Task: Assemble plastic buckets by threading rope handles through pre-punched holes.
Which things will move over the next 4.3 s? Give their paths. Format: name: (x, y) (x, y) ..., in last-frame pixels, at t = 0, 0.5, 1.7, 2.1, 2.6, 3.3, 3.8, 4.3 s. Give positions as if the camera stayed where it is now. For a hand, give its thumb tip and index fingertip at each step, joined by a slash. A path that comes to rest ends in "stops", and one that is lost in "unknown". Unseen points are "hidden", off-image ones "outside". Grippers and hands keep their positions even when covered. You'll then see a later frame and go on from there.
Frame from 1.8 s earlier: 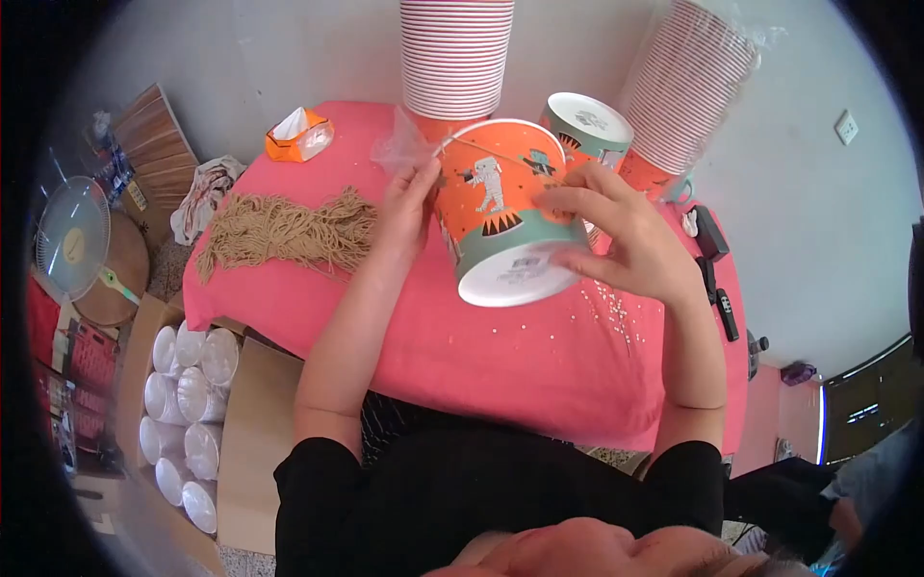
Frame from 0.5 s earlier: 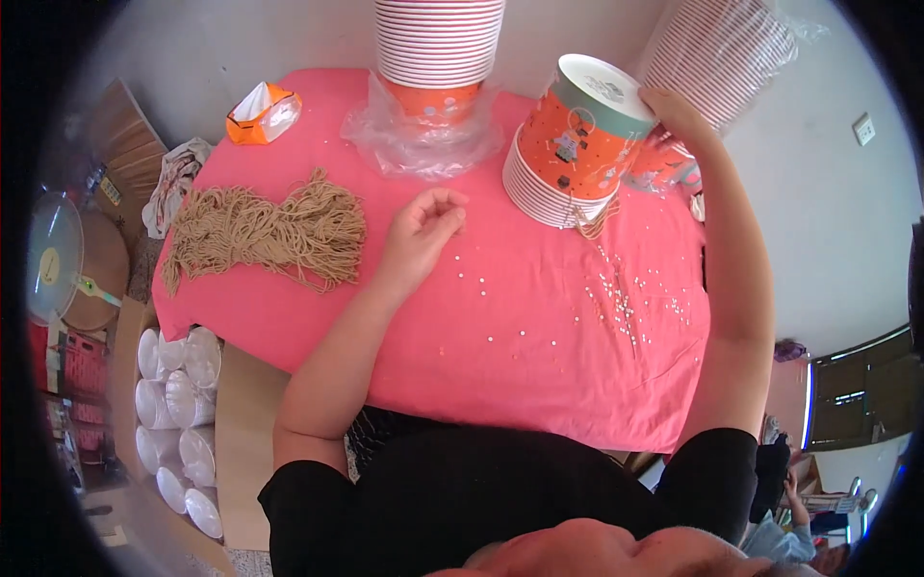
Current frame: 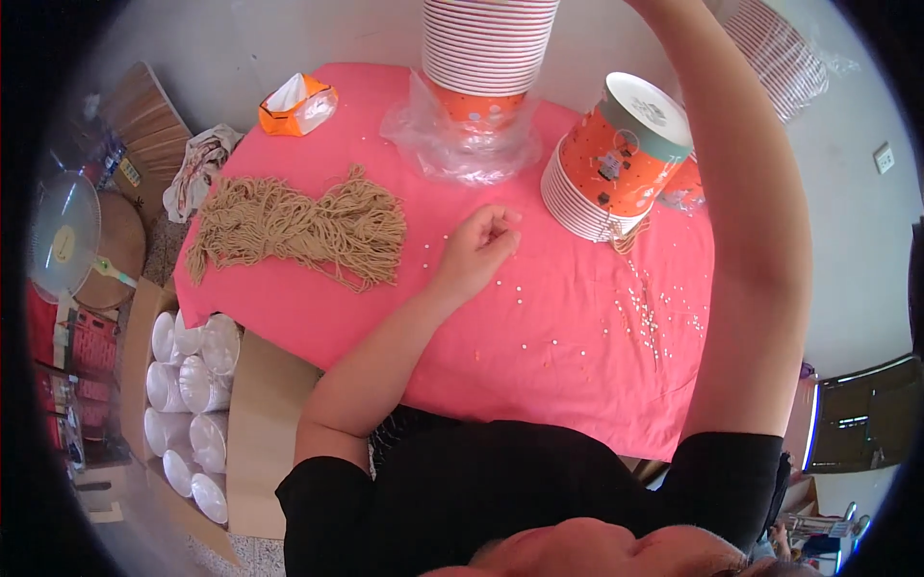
orange and green paper bucket: hidden hidden (554, 212) (544, 203) (562, 234) (581, 257) (586, 262) (594, 274)
strand of tan twine: hidden hidden hidden hidden hidden hidden (390, 265) (503, 330)
left hand: (516, 237)/(516, 219) (523, 242)/(524, 227) (472, 259)/(468, 151) (503, 280)/(464, 151) (452, 210)/(423, 128) (365, 235)/(362, 231) (436, 264)/(436, 262) (528, 330)/(530, 328)
right hand: outside outside (604, 283)/(616, 266) (669, 241)/(674, 220) (627, 278)/(627, 267) (559, 315)/(559, 293) (563, 316)/(568, 294) (562, 337)/(561, 320)

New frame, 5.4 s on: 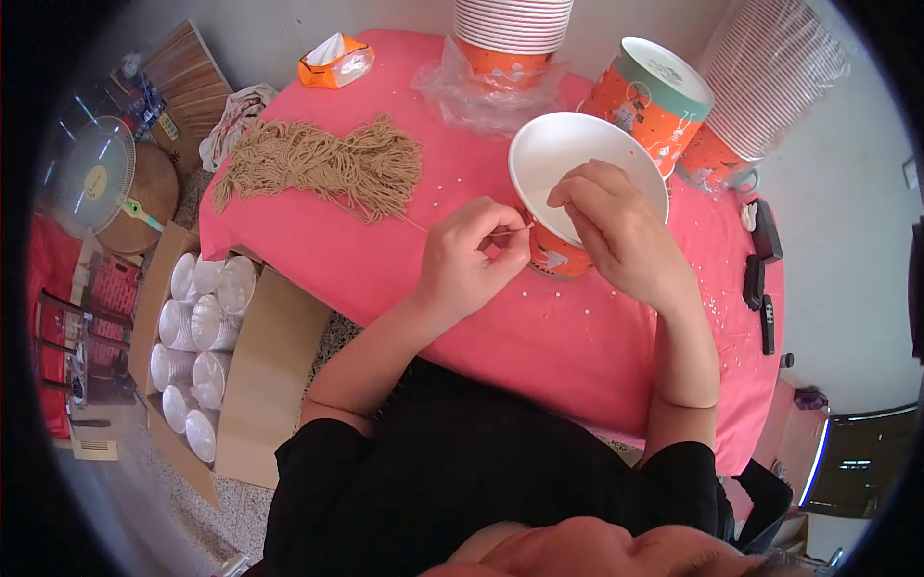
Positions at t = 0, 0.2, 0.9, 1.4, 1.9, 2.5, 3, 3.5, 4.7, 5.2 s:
orange and green paper bucket: (585, 189) (585, 187) (587, 188) (587, 188) (594, 195) (594, 195) (594, 195) (601, 214) (599, 199) (599, 199)
strand of tan twine: (504, 232) (506, 229) (522, 222) (540, 203) (613, 210) (569, 233) (514, 211) (516, 217) (553, 198) (566, 203)
left hand: (517, 233)/(515, 229) (518, 230)/(517, 225) (525, 226)/(520, 220) (522, 232)/(516, 210) (453, 231)/(469, 227) (496, 244)/(512, 231) (482, 173)/(492, 177) (487, 177)/(506, 169) (526, 153)/(530, 158) (557, 196)/(559, 197)
right hand: (578, 211)/(570, 200) (572, 215)/(566, 206) (560, 217)/(549, 212) (600, 186)/(600, 176) (826, 189)/(824, 184) (638, 215)/(635, 195) (613, 225)/(601, 213) (584, 269)/(581, 261) (590, 192)/(596, 186) (580, 185)/(583, 181)

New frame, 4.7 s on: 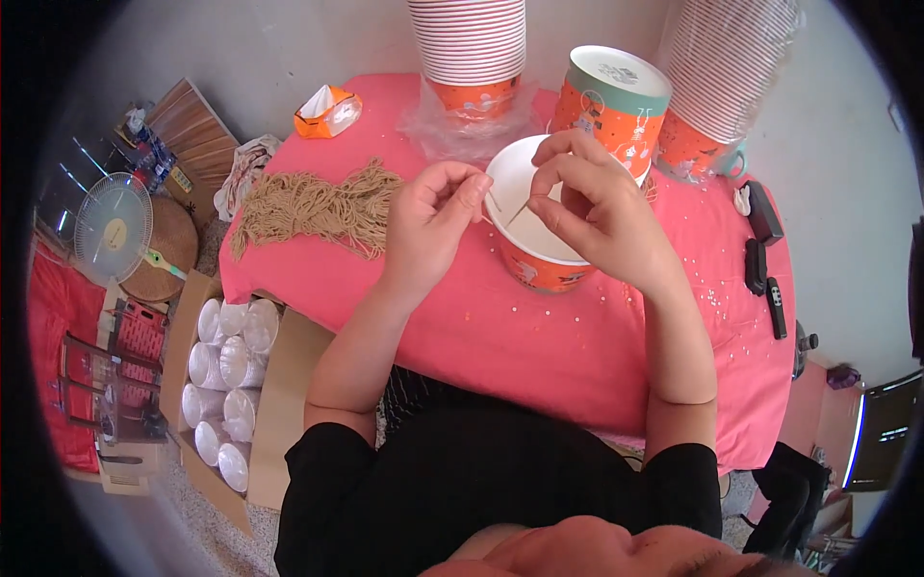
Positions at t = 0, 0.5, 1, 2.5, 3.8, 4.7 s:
strand of tan twine: (511, 218) (526, 221) (503, 209) (526, 270) (528, 261) (507, 210)
left hand: (483, 181)/(490, 185) (515, 215)/(521, 215) (488, 199)/(494, 198) (504, 241)/(499, 235) (477, 221)/(485, 220) (473, 231)/(482, 221)
right hand: (542, 207)/(544, 200) (536, 201)/(537, 198) (524, 217)/(531, 204) (514, 230)/(518, 228) (509, 231)/(507, 215) (539, 206)/(540, 198)

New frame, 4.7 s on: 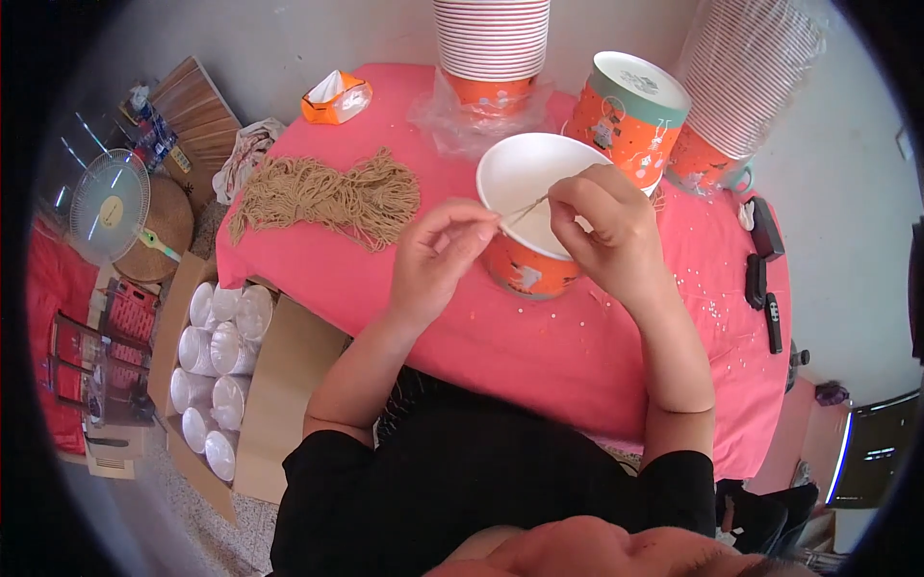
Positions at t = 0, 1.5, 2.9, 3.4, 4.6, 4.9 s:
orange and green paper bucket: (546, 213) (546, 213) (512, 205) (513, 203) (552, 200) (554, 201)
strand of tan twine: (525, 211) (562, 198) (563, 166) (487, 191) (555, 188) (556, 194)
left hand: (489, 230)/(499, 221) (517, 272)/(524, 250) (472, 257)/(477, 251) (515, 250)/(514, 240) (489, 290)/(501, 279) (488, 293)/(500, 281)
right hand: (558, 210)/(561, 201) (619, 187)/(621, 173) (638, 145)/(630, 137) (541, 258)/(527, 236) (548, 279)/(550, 273) (549, 280)/(550, 274)

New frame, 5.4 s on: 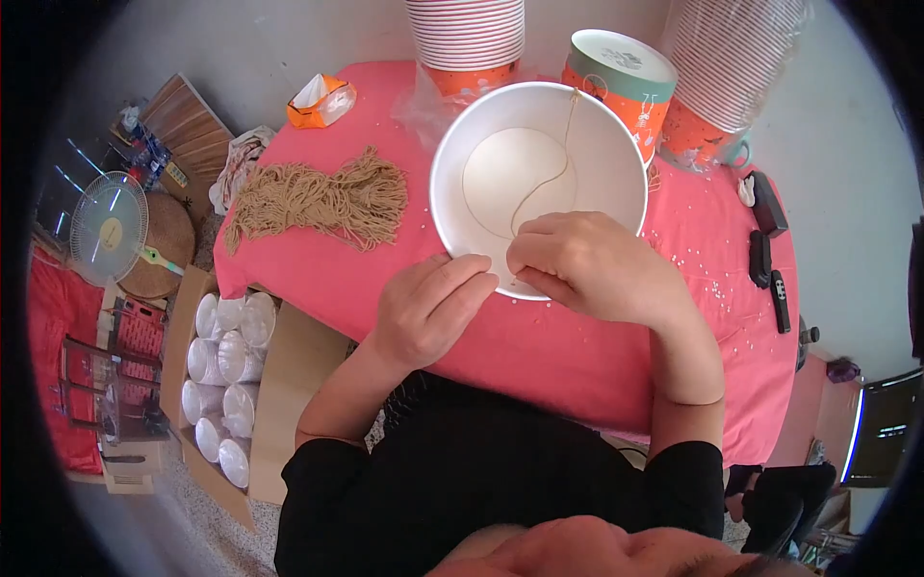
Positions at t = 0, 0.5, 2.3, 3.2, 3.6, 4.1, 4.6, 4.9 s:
strand of tan twine: (541, 183) (553, 189) (512, 202) (508, 222) (499, 231) (498, 237) (504, 237) (497, 231)
left hand: (477, 289)/(487, 274) (482, 257)/(487, 243) (489, 224)/(498, 224) (471, 236)/(481, 229) (489, 246)/(496, 237) (499, 246)/(495, 241) (494, 236)/(495, 231) (496, 241)/(492, 230)
right hand: (532, 276)/(532, 267) (524, 286)/(518, 267) (538, 212)/(521, 189) (544, 224)/(547, 215) (517, 242)/(510, 225) (514, 231)/(516, 226) (513, 230)/(514, 233) (513, 236)/(518, 236)

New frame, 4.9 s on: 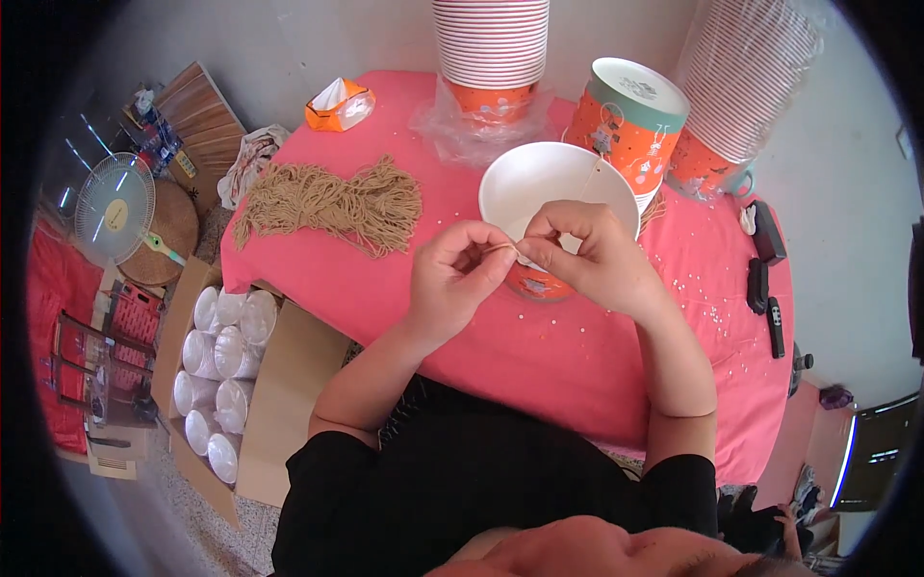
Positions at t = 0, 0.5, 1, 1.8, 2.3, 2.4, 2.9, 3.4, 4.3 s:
strand of tan twine: (514, 248) (510, 245) (508, 240) (516, 241) (524, 237) (523, 241) (518, 243) (522, 237) (542, 240)
left hand: (512, 257)/(509, 246) (497, 245)/(500, 243) (489, 249)/(496, 240) (499, 249)/(504, 235) (491, 252)/(495, 245) (489, 252)/(493, 244) (482, 254)/(485, 249) (483, 241)/(481, 231) (528, 255)/(528, 238)
right hand: (529, 253)/(533, 254) (525, 257)/(524, 240) (520, 254)/(521, 238) (536, 242)/(541, 235) (549, 239)/(552, 228) (552, 239)/(550, 232) (550, 248)/(551, 237) (554, 239)/(556, 233) (564, 240)/(558, 233)

